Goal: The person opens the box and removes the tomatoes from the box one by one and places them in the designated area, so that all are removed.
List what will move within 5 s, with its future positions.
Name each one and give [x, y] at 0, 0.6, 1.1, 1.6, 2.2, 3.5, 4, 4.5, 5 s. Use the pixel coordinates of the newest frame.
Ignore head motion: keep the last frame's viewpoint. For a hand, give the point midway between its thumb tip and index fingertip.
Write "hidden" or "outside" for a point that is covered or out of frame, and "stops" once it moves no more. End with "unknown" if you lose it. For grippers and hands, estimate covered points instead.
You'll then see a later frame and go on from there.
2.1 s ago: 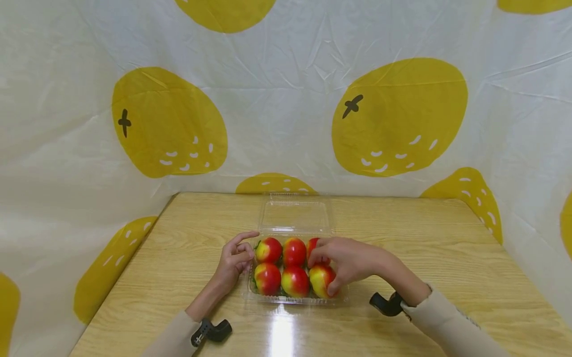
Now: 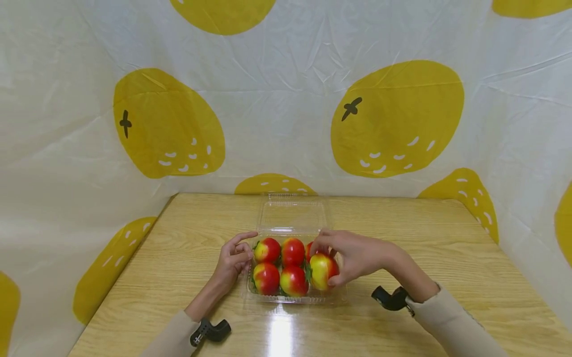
red and yellow tomato: [324, 272] [324, 262] [326, 255] [329, 247] [333, 239] [351, 218] [361, 211] [370, 207] [374, 206]
right hand: [326, 274] [328, 262] [333, 256] [337, 247] [340, 238] [358, 221] [370, 213] [378, 208] [384, 207]

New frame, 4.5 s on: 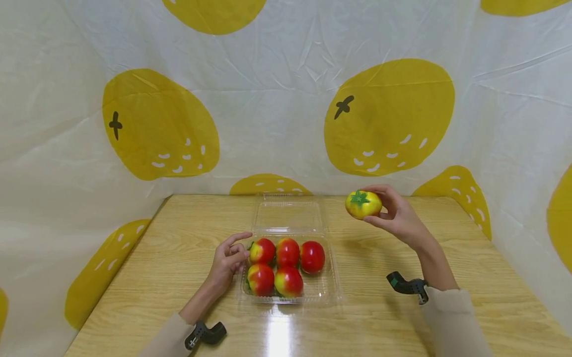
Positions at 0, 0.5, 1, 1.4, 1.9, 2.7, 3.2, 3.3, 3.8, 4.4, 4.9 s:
red and yellow tomato: [364, 204] [369, 204] [370, 206] [369, 210] [366, 217] [364, 220] stops
right hand: [371, 206] [378, 205] [378, 206] [377, 210] [376, 215] [374, 218] stops

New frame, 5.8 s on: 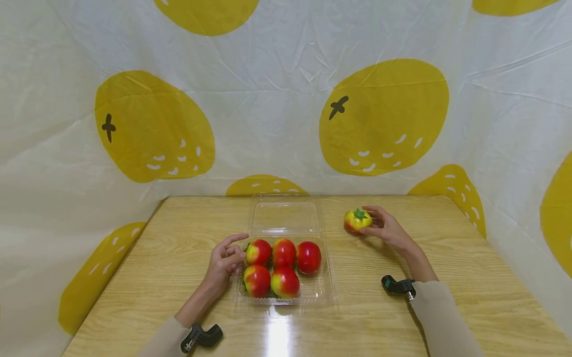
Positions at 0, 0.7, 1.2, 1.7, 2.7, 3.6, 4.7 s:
right hand: [369, 219] [372, 215] [372, 210] [363, 207] [324, 226] [309, 254] [309, 257]

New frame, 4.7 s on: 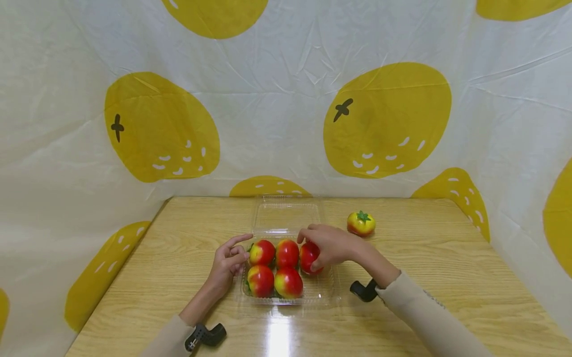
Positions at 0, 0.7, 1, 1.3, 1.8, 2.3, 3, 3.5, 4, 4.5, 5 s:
red and yellow tomato: [311, 258] [311, 248] [313, 244] [315, 241] [317, 238] [320, 234] [326, 231] [327, 229] [332, 226] [341, 220] [353, 214]
right hand: [312, 258] [311, 249] [314, 245] [317, 242] [321, 238] [324, 235] [331, 232] [333, 232] [337, 228] [346, 223] [359, 215]

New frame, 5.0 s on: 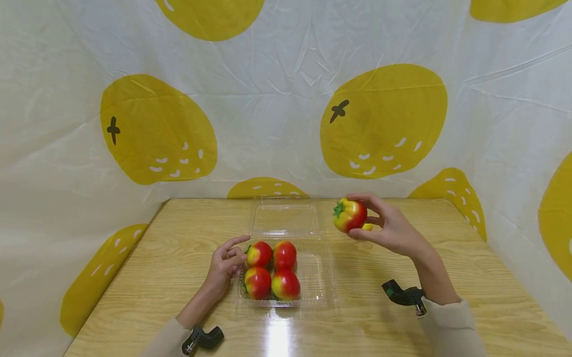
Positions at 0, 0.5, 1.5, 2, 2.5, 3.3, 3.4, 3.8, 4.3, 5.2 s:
red and yellow tomato: [350, 215] [362, 209] [381, 202] [388, 200] [393, 201] [398, 205] [398, 207] [396, 209] [393, 213] [389, 220]
right hand: [355, 216] [368, 210] [388, 203] [397, 201] [401, 201] [402, 204] [402, 205] [402, 207] [402, 211] [398, 217]

